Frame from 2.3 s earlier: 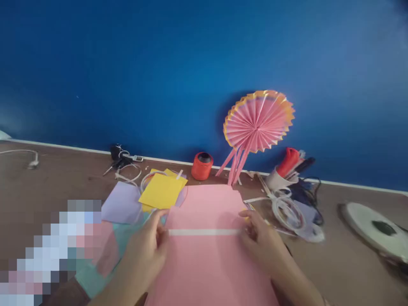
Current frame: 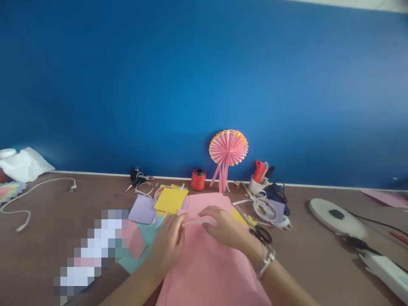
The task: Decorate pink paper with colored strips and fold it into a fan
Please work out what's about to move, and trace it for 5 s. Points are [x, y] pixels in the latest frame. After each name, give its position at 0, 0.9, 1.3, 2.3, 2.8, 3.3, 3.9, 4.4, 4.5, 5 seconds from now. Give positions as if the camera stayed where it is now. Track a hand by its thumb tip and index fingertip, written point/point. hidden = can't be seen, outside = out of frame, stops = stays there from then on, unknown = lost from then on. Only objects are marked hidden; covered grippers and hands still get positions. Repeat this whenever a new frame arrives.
pink paper sheet: [205, 262] [201, 256] [196, 252] [213, 255] [218, 251] [216, 249] [217, 253] stops
white tape strip: [203, 220] [194, 215] [198, 213] [207, 214] [207, 208] [206, 206] [209, 211] stops
black-handled scissors: [252, 226] [252, 226] [252, 226] [252, 226] [249, 222] [240, 218] [227, 224] stops
left hand: [181, 228]/[188, 217] [174, 214]/[173, 221] [171, 212]/[168, 218] [193, 227]/[194, 206] [212, 208]/[207, 214] [210, 207]/[208, 214] [212, 213]/[212, 219] [213, 214]/[214, 219] stops
right hand: [209, 224]/[199, 217] [208, 219]/[208, 223] [234, 224]/[231, 225] [225, 212]/[221, 214] [264, 237]/[254, 229] [244, 227]/[235, 210] [232, 234]/[222, 224] [233, 234]/[222, 224] [233, 235]/[222, 224] [237, 237]/[224, 227]

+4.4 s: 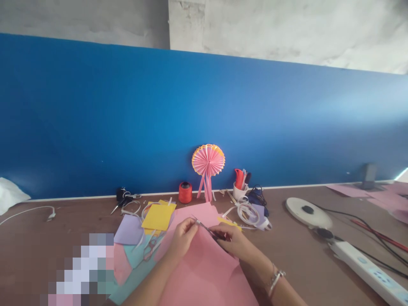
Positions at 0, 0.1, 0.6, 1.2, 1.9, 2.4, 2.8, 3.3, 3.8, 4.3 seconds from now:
pink paper sheet: [204, 263] [204, 264] [205, 265] [203, 263] [207, 248] [203, 268] [198, 267] [197, 267] stops
white tape strip: [195, 222] [195, 222] [196, 223] [195, 222] [204, 217] [199, 229] [196, 229] [199, 233] stops
black-handled scissors: [210, 231] [210, 231] [210, 231] [219, 226] stops
left hand: [198, 224]/[200, 229] [198, 224]/[199, 229] [200, 225]/[199, 229] [200, 222]/[199, 229] [188, 233]/[186, 232] [183, 235]/[180, 237] [174, 229]/[172, 244] [173, 230]/[171, 240] [175, 233]/[172, 239] [175, 234]/[176, 240]
right hand: [218, 241]/[208, 232] [218, 241]/[208, 232] [221, 243]/[209, 235] [226, 233]/[225, 232] [221, 219]/[223, 225] [216, 219]/[214, 210] [187, 230]/[186, 238] [187, 232]/[185, 239] [185, 228]/[182, 227] [180, 230]/[178, 240]

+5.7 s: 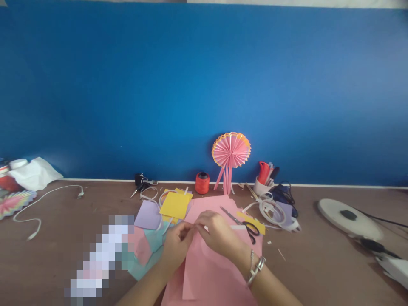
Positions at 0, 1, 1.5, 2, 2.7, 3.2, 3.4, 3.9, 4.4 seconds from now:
pink paper sheet: [215, 263] [216, 264] [216, 264] [216, 264] [217, 263] [217, 242] [222, 242] [226, 270] [225, 268]
white tape strip: [221, 226] [221, 226] [221, 226] [221, 226] [221, 225] [248, 195] [283, 193] hidden hidden
left hand: [194, 229]/[196, 233] [194, 230]/[196, 233] [194, 229]/[196, 232] [195, 229]/[197, 234] [195, 228]/[197, 232] [186, 220]/[187, 225] [185, 220]/[185, 225] [189, 233]/[191, 218] [188, 231]/[192, 219]
right hand: [200, 225]/[197, 235] [199, 225]/[198, 234] [200, 225]/[199, 235] [199, 225]/[198, 234] [200, 225]/[196, 233] [268, 191]/[263, 191] [311, 195]/[312, 194] [288, 205]/[285, 201] [268, 203]/[268, 207]

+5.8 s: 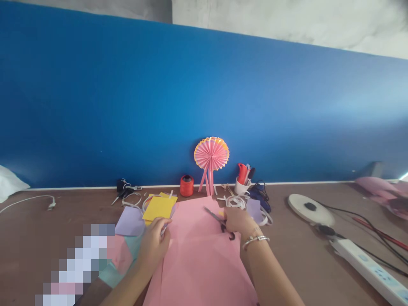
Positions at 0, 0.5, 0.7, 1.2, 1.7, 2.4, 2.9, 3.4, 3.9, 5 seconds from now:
black-handled scissors: [222, 222] [222, 222] [222, 222] [222, 222] [222, 222] [222, 222] [222, 222] [222, 222] [222, 222] [224, 211]
yellow paper strip: [222, 214] [224, 215] [226, 217] [225, 217] [224, 216] [224, 216] [224, 216] [228, 218] [231, 213] [222, 288]
left hand: [165, 230]/[171, 223] [167, 230]/[173, 224] [167, 230]/[173, 225] [168, 230]/[174, 225] [168, 229]/[174, 225] [168, 230]/[173, 226] [168, 230]/[173, 226] [168, 231]/[174, 226] [169, 229]/[175, 224] [210, 264]/[214, 259]
right hand: [236, 231]/[226, 222] [233, 227]/[226, 221] [229, 227]/[226, 223] [216, 186]/[220, 184] [212, 161]/[216, 160] [218, 163]/[216, 162] [225, 172]/[222, 173] [224, 213]/[228, 217] [235, 209]/[231, 211] [229, 217]/[222, 206]

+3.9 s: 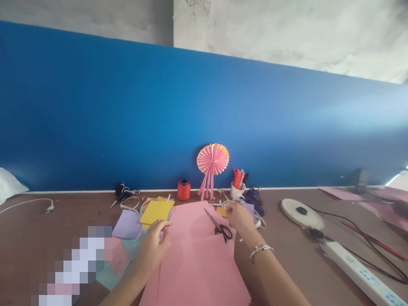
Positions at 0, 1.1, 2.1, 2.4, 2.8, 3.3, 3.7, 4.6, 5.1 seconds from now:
black-handled scissors: [217, 226] [219, 214] [206, 234] [205, 237] [204, 237] [205, 239] [205, 224] [210, 225] [209, 225]
yellow paper strip: [223, 212] [211, 272] [189, 221] [190, 223] [189, 222] [164, 218] [177, 218] [196, 227] [196, 227]
left hand: [166, 232]/[172, 227] [205, 265]/[208, 260] [193, 226]/[194, 223] [193, 226]/[197, 225] [190, 225]/[194, 227] [164, 211]/[167, 215] [166, 212]/[178, 220] [154, 207]/[155, 209] [154, 208]/[156, 211]
right hand: [230, 213]/[226, 215] [224, 220]/[218, 210] [217, 230]/[203, 240] [215, 233]/[202, 244] [215, 234]/[200, 245] [218, 238]/[203, 247] [207, 234]/[201, 225] [202, 231]/[207, 221] [202, 232]/[206, 222]

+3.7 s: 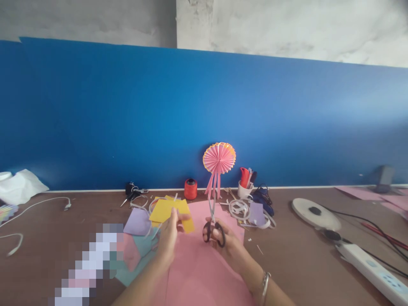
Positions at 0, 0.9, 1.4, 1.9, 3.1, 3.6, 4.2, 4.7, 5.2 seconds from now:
black-handled scissors: [213, 223] [217, 224] [217, 224] [216, 224] [216, 225] [217, 225] [218, 225] [212, 229] [202, 235]
yellow paper strip: [185, 216] [205, 225] [204, 225] [204, 227] [203, 226] [203, 225] [203, 223] [189, 212] [186, 211]
left hand: [174, 210]/[185, 219] [162, 206]/[163, 207] [163, 206]/[164, 209] [169, 209]/[167, 207] [169, 206]/[169, 219] [169, 209]/[166, 204] [189, 217]/[187, 217] [188, 216]/[186, 223] [187, 214]/[185, 217]
right hand: [215, 232]/[209, 224] [210, 229]/[215, 219] [209, 230]/[213, 221] [209, 231]/[213, 221] [209, 232]/[213, 221] [209, 231]/[213, 221] [209, 232]/[213, 221] [205, 237]/[207, 227] [201, 248]/[200, 240]

